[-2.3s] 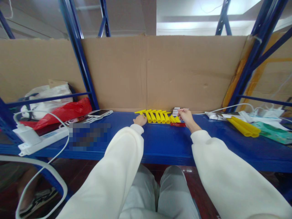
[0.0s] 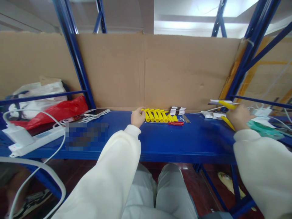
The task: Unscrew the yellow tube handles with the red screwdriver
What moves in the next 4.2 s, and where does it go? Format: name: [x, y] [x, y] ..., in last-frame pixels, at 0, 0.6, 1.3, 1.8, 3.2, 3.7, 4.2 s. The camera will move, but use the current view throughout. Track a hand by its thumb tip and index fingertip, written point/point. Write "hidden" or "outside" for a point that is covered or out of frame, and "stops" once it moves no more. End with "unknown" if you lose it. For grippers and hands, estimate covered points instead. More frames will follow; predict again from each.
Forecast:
yellow scraper with tube handle: hidden [165, 103] [159, 110] [156, 116] [143, 110] [143, 112] [152, 121]
black and white cardboard sleeve: hidden [156, 99] [151, 106] [154, 111] [152, 116] [159, 114] [175, 107]
left hand: [143, 111]/[145, 108] [148, 110]/[143, 103] [154, 112]/[153, 105] [150, 110]/[153, 110] [140, 102]/[151, 106] [146, 110]/[145, 107] [155, 125]/[155, 113]

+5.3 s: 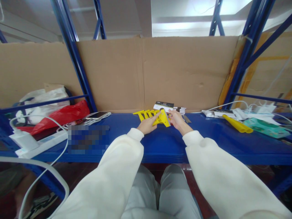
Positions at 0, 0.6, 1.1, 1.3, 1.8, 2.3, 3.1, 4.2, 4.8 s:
yellow scraper with tube handle: [158, 120] [158, 120] [153, 119] [152, 119] [152, 118] [152, 118] [152, 117] [152, 118] [152, 119]
black and white cardboard sleeve: [164, 107] [163, 107] [169, 107] [172, 108] [183, 106] [177, 106] stops
left hand: [157, 126]/[160, 114] [156, 124]/[159, 112] [157, 119]/[157, 113] [157, 119]/[157, 111] [156, 119]/[157, 112] [156, 119]/[157, 111] [154, 118]/[158, 111] [159, 119]/[158, 111] [159, 119]/[159, 111]
right hand: [166, 109]/[168, 110] [166, 111]/[166, 110] [172, 109]/[173, 109] [177, 108]/[177, 107] [188, 104]/[187, 103] [182, 105]/[181, 104] [159, 116]/[161, 115] [159, 111]/[162, 112] [160, 112]/[161, 111]

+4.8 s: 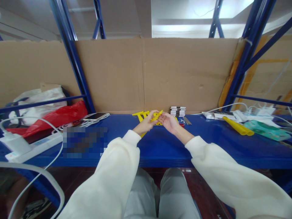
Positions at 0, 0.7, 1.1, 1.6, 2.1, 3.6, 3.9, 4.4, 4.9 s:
yellow scraper with tube handle: [151, 121] [152, 121] [151, 121] [152, 121] [153, 121] [154, 121] [154, 121] [155, 122] [148, 114]
left hand: [159, 120]/[159, 113] [159, 121]/[159, 113] [158, 120]/[159, 112] [159, 120]/[160, 113] [151, 125]/[156, 118] [151, 124]/[154, 116] [152, 125]/[155, 117] [152, 127]/[155, 116] [150, 116]/[150, 107]
right hand: [160, 114]/[161, 113] [159, 116]/[163, 113] [159, 114]/[162, 112] [158, 117]/[162, 114] [154, 122]/[158, 119] [175, 120]/[176, 120] [179, 122]/[178, 121] [180, 120]/[178, 120] [170, 125]/[172, 124]

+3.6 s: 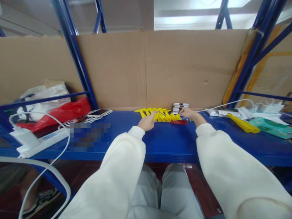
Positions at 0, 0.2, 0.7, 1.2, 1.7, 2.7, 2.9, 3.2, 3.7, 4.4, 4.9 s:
yellow scraper with tube handle: [156, 117] [156, 118] [157, 118] [150, 110] [140, 122] [141, 124] stops
left hand: [153, 121]/[156, 113] [154, 121]/[157, 113] [154, 124]/[157, 112] [152, 112]/[152, 104] [147, 119]/[146, 116] [149, 120]/[147, 117] [148, 120]/[147, 118] [148, 122]/[147, 120] [148, 122]/[148, 120] stops
right hand: [178, 117]/[178, 116] [181, 119]/[181, 118] [182, 117]/[181, 117] [172, 121]/[175, 121] [173, 125]/[174, 124] [176, 121]/[177, 119] [177, 121]/[176, 119] [176, 119]/[177, 120] [177, 118]/[176, 116] [177, 119]/[177, 117] [178, 118]/[177, 114]

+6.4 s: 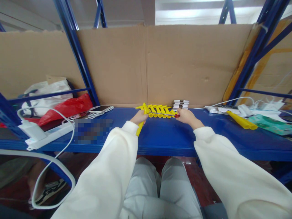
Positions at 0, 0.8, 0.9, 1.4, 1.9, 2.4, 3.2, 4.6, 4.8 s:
yellow scraper with tube handle: [142, 121] [142, 121] [142, 122] [142, 122] [142, 122] [142, 122] [146, 124] [148, 127] [148, 127]
left hand: [148, 118]/[149, 116] [149, 119]/[151, 117] [149, 118]/[151, 117] [149, 118]/[150, 117] [148, 117]/[150, 116] [147, 117]/[150, 116] [154, 119]/[155, 118] [157, 120]/[157, 120] [157, 120]/[158, 121]
right hand: [177, 117]/[177, 114] [178, 116]/[177, 115] [179, 116]/[177, 114] [181, 118]/[178, 116] [178, 119]/[176, 117] [178, 121]/[175, 120] [162, 119]/[162, 119] [186, 114]/[185, 117] [186, 114]/[186, 116]

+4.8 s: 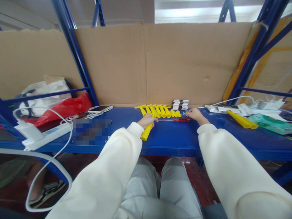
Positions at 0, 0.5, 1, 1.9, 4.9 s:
right hand: [187, 113]/[186, 116] [188, 109]/[188, 113] [188, 106]/[186, 111] [187, 109]/[184, 113] [177, 109]/[176, 115]

